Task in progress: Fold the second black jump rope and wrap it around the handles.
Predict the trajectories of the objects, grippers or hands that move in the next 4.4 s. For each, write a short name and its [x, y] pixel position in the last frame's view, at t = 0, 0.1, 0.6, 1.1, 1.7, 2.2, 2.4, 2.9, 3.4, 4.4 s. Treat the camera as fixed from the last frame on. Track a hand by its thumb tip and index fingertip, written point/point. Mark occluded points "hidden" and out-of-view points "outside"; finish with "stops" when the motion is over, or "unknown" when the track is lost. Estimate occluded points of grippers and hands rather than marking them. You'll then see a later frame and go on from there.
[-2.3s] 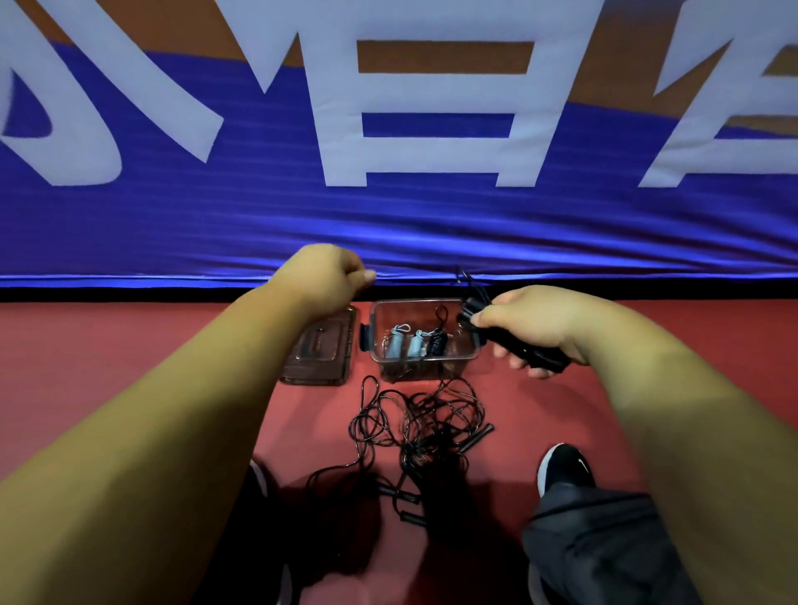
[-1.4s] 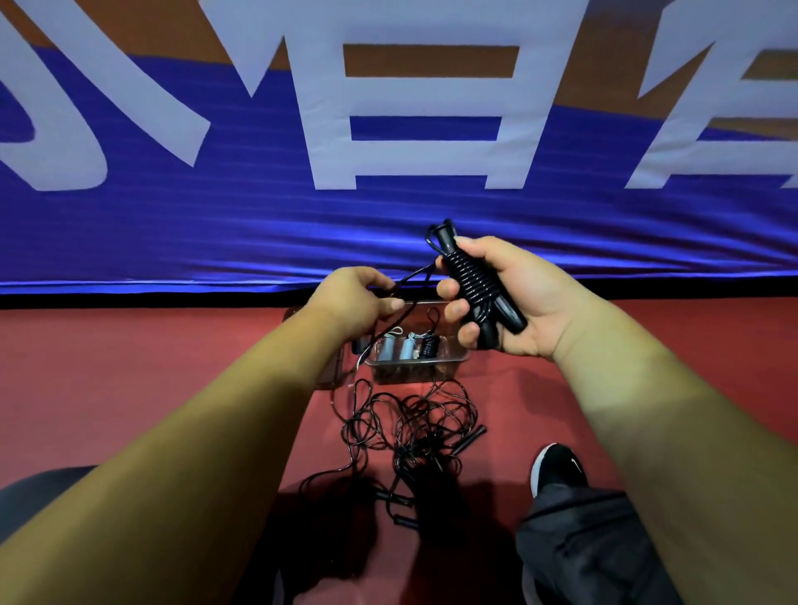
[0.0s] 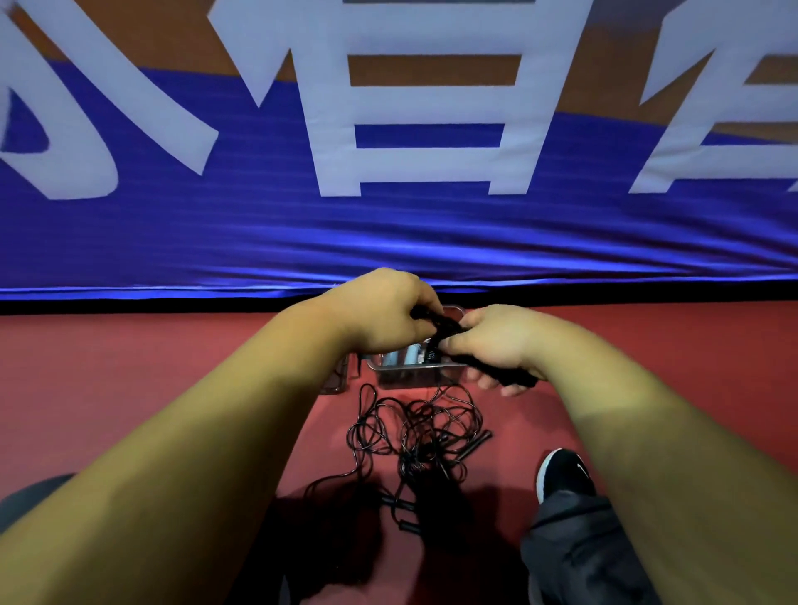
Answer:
black jump rope with ribbed handles: [471, 358] [460, 329] [440, 290] [444, 303] [438, 274] [460, 307] [461, 306] [463, 292] [461, 297] [448, 367]
left hand: [431, 323]/[444, 318] [428, 319]/[435, 315] [417, 314]/[385, 323] [419, 290]/[392, 289] [414, 320]/[432, 326] [415, 278]/[425, 297] [415, 263]/[424, 284] [407, 289]/[409, 301] [402, 317]/[406, 312] [398, 313]/[423, 318]
right hand: [441, 343]/[450, 352] [445, 327]/[454, 333] [422, 294]/[435, 304] [426, 271]/[428, 285] [434, 281]/[443, 308] [438, 282]/[439, 300] [436, 278]/[433, 284] [440, 262]/[434, 280] [433, 252]/[435, 276] [404, 343]/[413, 351]

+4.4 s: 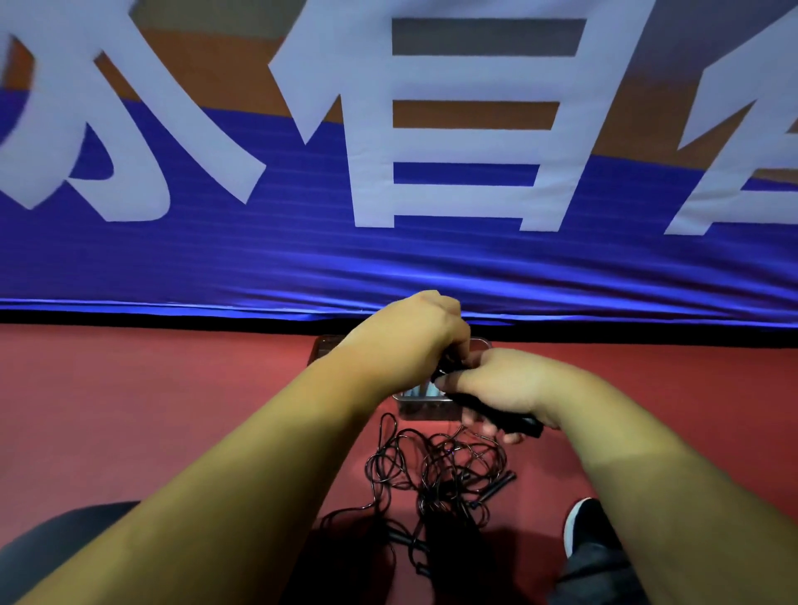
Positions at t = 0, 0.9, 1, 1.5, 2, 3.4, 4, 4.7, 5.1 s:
black jump rope with ribbed handles: [484, 407] [470, 353] [473, 351] [477, 340] [480, 364] [466, 343] [463, 333] [470, 322] [470, 317]
left hand: [435, 349]/[461, 355] [453, 343]/[451, 349] [451, 342]/[452, 345] [456, 385]/[452, 367] [449, 365]/[428, 384] [437, 332]/[456, 327] [424, 340]/[422, 351] [433, 365]/[428, 377] [455, 372]/[439, 377]
right hand: [440, 379]/[447, 388] [460, 365]/[460, 365] [462, 359]/[467, 361] [469, 348]/[475, 367] [447, 317]/[453, 341] [447, 344]/[458, 358] [442, 332]/[453, 336] [456, 324]/[457, 323] [452, 318]/[458, 318]

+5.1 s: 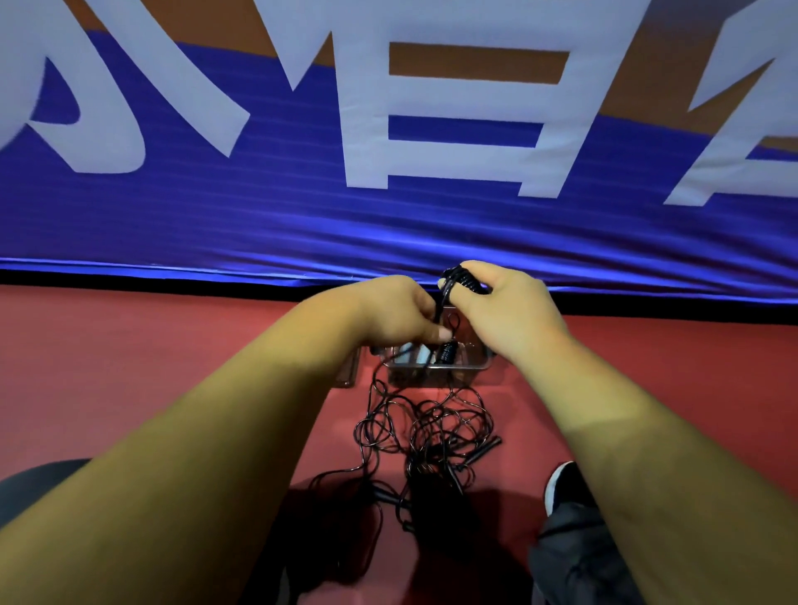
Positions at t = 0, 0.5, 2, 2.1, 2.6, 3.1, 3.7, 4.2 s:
black jump rope with ribbed handles: [466, 281] [482, 278] [487, 398] [487, 393] [487, 385] [513, 331] [500, 338] [491, 389]
left hand: [449, 337]/[432, 342] [449, 289]/[450, 308] [432, 338]/[478, 345] [440, 330]/[481, 338] [433, 308]/[449, 308] [459, 341]/[436, 356] [465, 323]/[464, 346] [412, 356]/[441, 373]
right hand: [448, 281]/[454, 282] [468, 276]/[472, 287] [421, 371]/[455, 412] [421, 367]/[454, 413] [421, 354]/[436, 369] [466, 280]/[472, 306] [455, 274]/[465, 315] [424, 368]/[442, 391]

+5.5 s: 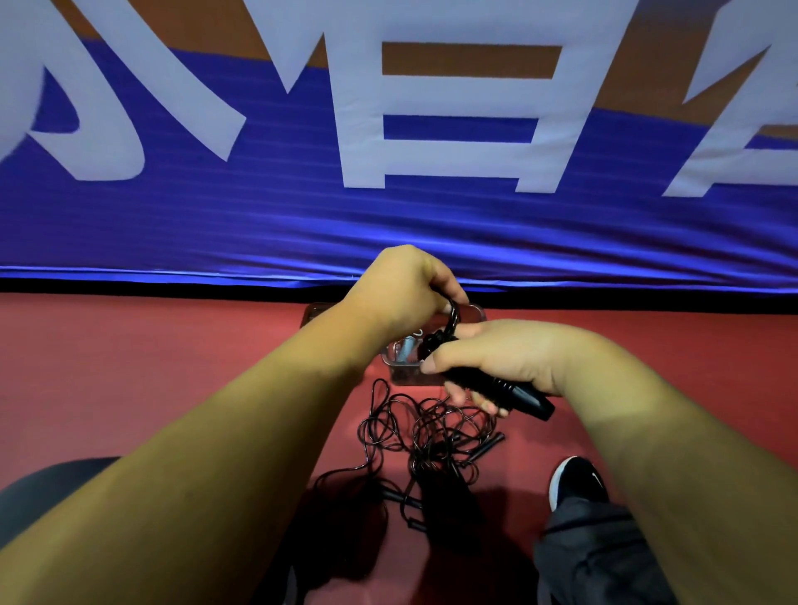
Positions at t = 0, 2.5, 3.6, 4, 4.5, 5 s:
black jump rope with ribbed handles: [484, 383] [453, 327] [450, 316] stops
left hand: [445, 309]/[463, 300] [417, 295]/[418, 281] [416, 292]/[426, 278] [418, 262]/[417, 260] [413, 256]/[421, 267] [419, 257]/[424, 263]
right hand: [423, 367]/[436, 366] [442, 279]/[440, 284] [444, 255]/[440, 265] [444, 265]/[438, 276] [435, 262]/[426, 275] [436, 262]/[427, 276]

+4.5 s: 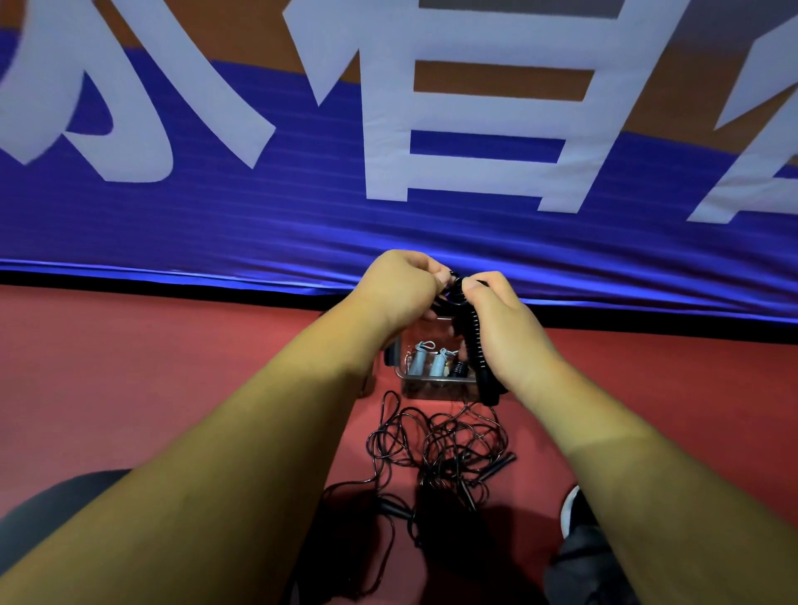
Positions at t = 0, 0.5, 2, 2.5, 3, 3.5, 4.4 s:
left hand: [442, 274]/[449, 286] [447, 276]/[453, 282] [459, 268]/[457, 265] [449, 271]/[450, 265] [444, 257]/[447, 263] [448, 276]/[457, 283] [452, 275]/[457, 283]
right hand: [464, 282]/[454, 294] [466, 281]/[455, 295] [484, 267]/[466, 276] [471, 263]/[454, 277] [459, 251]/[441, 273] [466, 277]/[455, 298] [472, 269]/[469, 294]

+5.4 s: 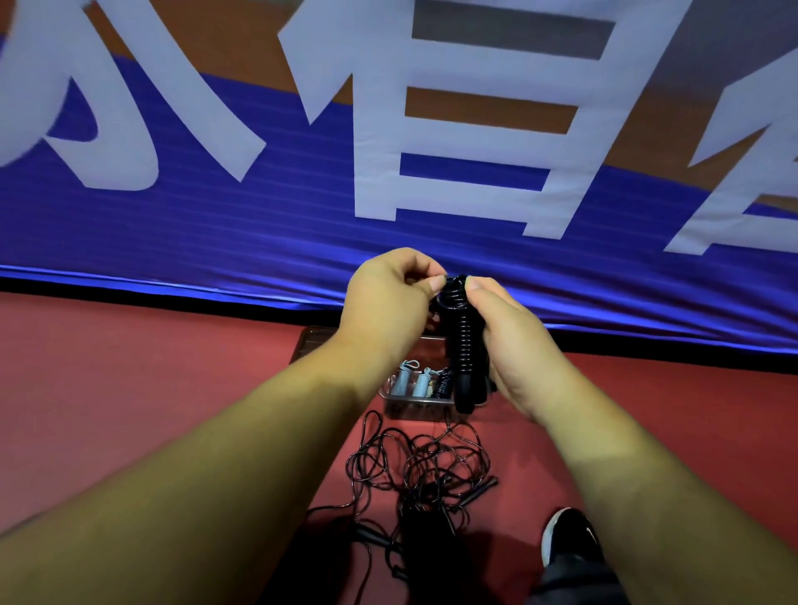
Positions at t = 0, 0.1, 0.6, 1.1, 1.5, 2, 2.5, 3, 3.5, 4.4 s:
black jump rope with ribbed handles: [464, 343] [463, 343] [471, 344] [470, 346] [484, 365] [479, 385] [473, 399] [467, 394] [481, 395] [467, 373]
left hand: [432, 283]/[439, 285] [434, 280]/[442, 284] [463, 282]/[463, 279] [443, 288]/[462, 278] [447, 315]/[453, 308] [432, 329]/[432, 331] [421, 367]/[417, 355] [423, 282]/[420, 286] [463, 281]/[460, 278] [450, 268]/[468, 260]
right hand: [460, 282]/[438, 290] [464, 283]/[441, 288] [475, 283]/[449, 290] [470, 287]/[445, 298] [472, 299]/[448, 346] [450, 344]/[439, 359] [434, 349]/[425, 379] [410, 338]/[404, 338] [428, 336]/[431, 331] [433, 363]/[447, 369]

